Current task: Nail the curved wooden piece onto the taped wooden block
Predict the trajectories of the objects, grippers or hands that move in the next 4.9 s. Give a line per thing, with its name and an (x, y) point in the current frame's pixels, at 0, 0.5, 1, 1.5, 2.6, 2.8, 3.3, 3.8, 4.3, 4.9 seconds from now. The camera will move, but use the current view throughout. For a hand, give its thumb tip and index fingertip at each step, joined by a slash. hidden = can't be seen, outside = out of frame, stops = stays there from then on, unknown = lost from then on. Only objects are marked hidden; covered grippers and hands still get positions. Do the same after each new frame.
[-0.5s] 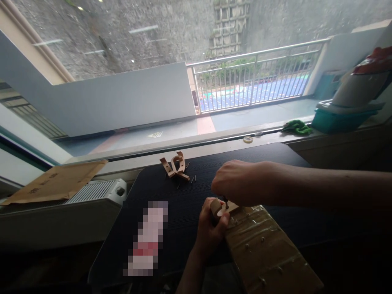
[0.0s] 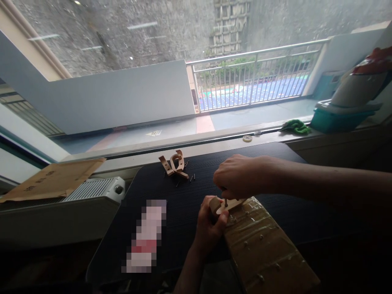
right hand: (225, 192)/(235, 194) (234, 186)/(233, 194) (233, 195)/(232, 196) (228, 199)/(226, 196) (229, 193)/(229, 195) (231, 193)/(232, 198) (227, 193)/(229, 193) (226, 194)/(228, 195) (230, 194)/(231, 200) (226, 194)/(230, 194)

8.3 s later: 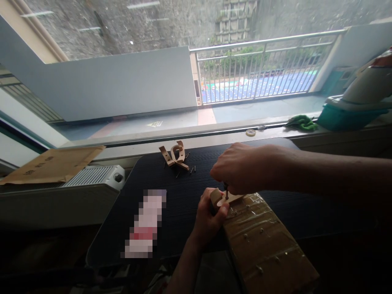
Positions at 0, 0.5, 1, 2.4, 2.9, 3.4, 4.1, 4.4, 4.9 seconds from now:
dark-handled screwdriver: (227, 189) (226, 190) (228, 189) (228, 187) (226, 180) (227, 182) (225, 183) (229, 188) (228, 187)
right hand: (233, 186)/(235, 188) (231, 184)/(233, 187) (237, 182)/(237, 187) (222, 181)/(231, 181) (230, 176)/(235, 183) (220, 177)/(232, 177) (216, 172)/(226, 175) (232, 183)/(236, 185) (221, 178)/(234, 181)

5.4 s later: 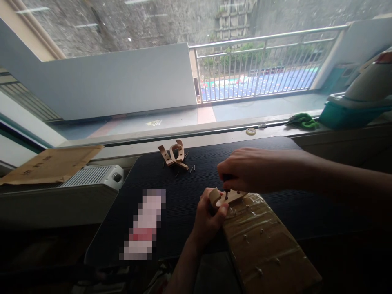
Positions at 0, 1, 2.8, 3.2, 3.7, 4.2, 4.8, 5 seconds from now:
curved wooden piece: (231, 195) (234, 197) (254, 206) (257, 206) (255, 208) (266, 203) (274, 198) (273, 199)
taped wooden block: (268, 240) (250, 223) (251, 189) (250, 185) (248, 185) (254, 183) (249, 175) (249, 175)
dark-handled screwdriver: (227, 183) (267, 175) (312, 204) (306, 205) (299, 206) (343, 170) (300, 193) (290, 198)
left hand: (224, 204)/(222, 198) (232, 217)/(216, 192) (231, 251)/(221, 224) (250, 224)/(244, 189) (250, 222)/(244, 191) (250, 212)/(244, 184) (282, 202)/(269, 208) (277, 202)/(268, 209)
right hand: (228, 184)/(233, 185) (255, 179)/(255, 185) (293, 201)/(283, 191) (285, 213)/(278, 197) (283, 206)/(275, 198) (323, 169)/(312, 174) (297, 192)/(293, 195) (300, 197)/(301, 201)

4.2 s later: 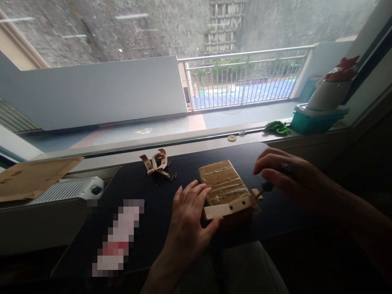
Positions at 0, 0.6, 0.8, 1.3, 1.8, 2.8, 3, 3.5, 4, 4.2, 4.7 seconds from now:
curved wooden piece: (233, 207) (243, 202) (243, 202) (244, 203) (244, 205) (243, 207) (245, 206) (242, 204) (240, 202) (242, 206) (244, 203)
taped wooden block: (225, 189) (222, 181) (223, 181) (221, 180) (221, 179) (221, 179) (220, 179) (219, 177) (218, 176) (219, 177) (221, 178)
dark-handled screwdriver: (279, 174) (256, 195) (250, 200) hidden hidden hidden hidden hidden hidden hidden (246, 198)
left hand: (219, 216)/(214, 190) (247, 204)/(239, 211) (244, 204)/(238, 212) (244, 207)/(239, 211) (242, 206)/(240, 205) (243, 207)/(241, 205) (241, 209)/(240, 208) (239, 205)/(237, 206) (240, 205)/(237, 210) stops
right hand: (264, 174)/(260, 178) (256, 194)/(254, 197) (257, 198)/(259, 202) (255, 199)/(260, 204) (252, 200)/(254, 205) (252, 202)/(255, 206) (251, 202)/(250, 201) (248, 198)/(252, 203) (247, 196)/(249, 195) (248, 198)/(248, 201) (253, 199)/(246, 197)

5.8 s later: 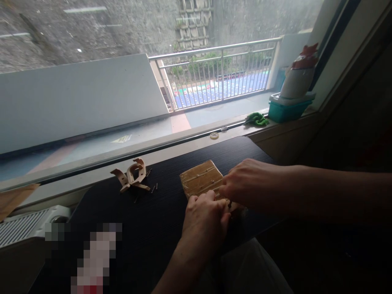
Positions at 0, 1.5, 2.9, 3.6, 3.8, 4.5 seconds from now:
dark-handled screwdriver: (230, 203) (231, 199) (232, 201) (234, 195) (230, 200) (241, 165)
left hand: (227, 213)/(226, 216) (228, 214)/(226, 217) (229, 211)/(227, 212) (228, 211)/(225, 213) (229, 212)/(226, 214) (231, 215)/(223, 200)
right hand: (238, 202)/(235, 204) (240, 195)/(239, 196) (238, 192)/(244, 193) (239, 195)/(241, 194) (237, 192)/(240, 197) (248, 170)/(252, 171)

